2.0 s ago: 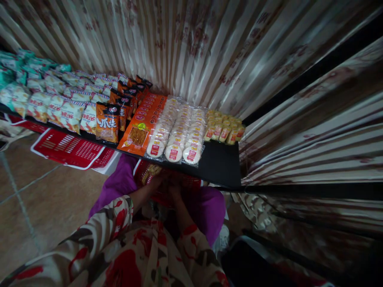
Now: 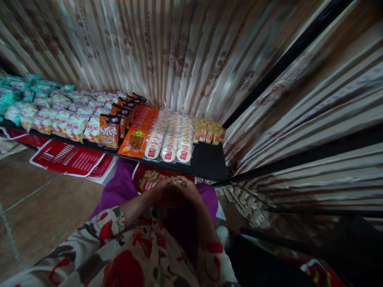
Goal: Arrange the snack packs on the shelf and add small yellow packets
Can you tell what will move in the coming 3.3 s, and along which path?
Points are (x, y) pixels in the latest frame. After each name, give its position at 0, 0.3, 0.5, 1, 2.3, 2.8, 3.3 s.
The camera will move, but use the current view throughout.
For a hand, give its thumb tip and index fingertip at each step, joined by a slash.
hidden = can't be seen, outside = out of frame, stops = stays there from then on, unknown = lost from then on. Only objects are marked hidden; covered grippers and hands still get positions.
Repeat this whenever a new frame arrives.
small yellow snack packet: (178, 182) (178, 182) (181, 183) (189, 182) (201, 165) (205, 163) (206, 159)
right hand: (175, 183)/(175, 178) (180, 177)/(179, 179) (182, 174)/(183, 180) (190, 168)/(191, 179) (200, 169)/(201, 167) (205, 166)/(205, 164) (206, 164)/(206, 160)

